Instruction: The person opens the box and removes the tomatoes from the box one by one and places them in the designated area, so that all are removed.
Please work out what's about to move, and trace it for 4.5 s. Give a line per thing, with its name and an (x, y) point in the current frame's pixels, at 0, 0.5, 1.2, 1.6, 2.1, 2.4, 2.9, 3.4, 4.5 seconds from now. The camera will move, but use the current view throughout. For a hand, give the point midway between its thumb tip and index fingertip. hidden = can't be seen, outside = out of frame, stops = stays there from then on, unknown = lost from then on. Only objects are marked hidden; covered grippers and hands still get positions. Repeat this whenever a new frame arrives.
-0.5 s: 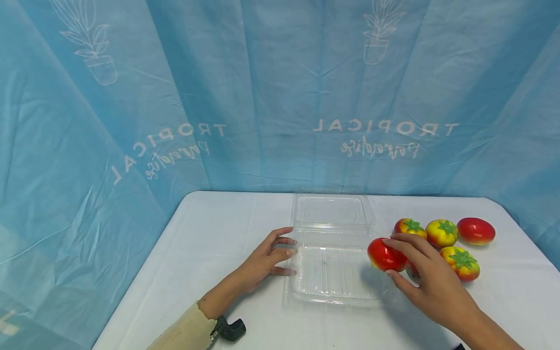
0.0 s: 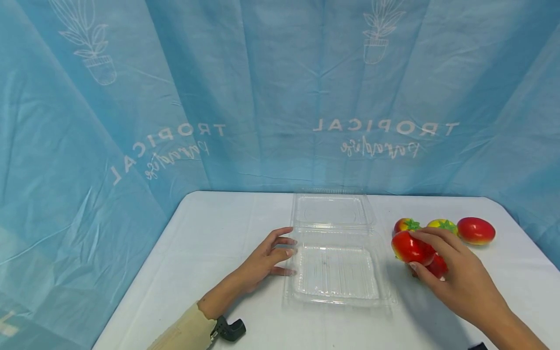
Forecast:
red oval tomato: (412, 248) (433, 242) (456, 237) (469, 237) (480, 238) (486, 241) (494, 246) (495, 252) (491, 257)
right hand: (403, 254) (424, 251) (447, 243) (458, 243) (474, 243) (481, 245) (488, 250) (488, 257) (484, 261)

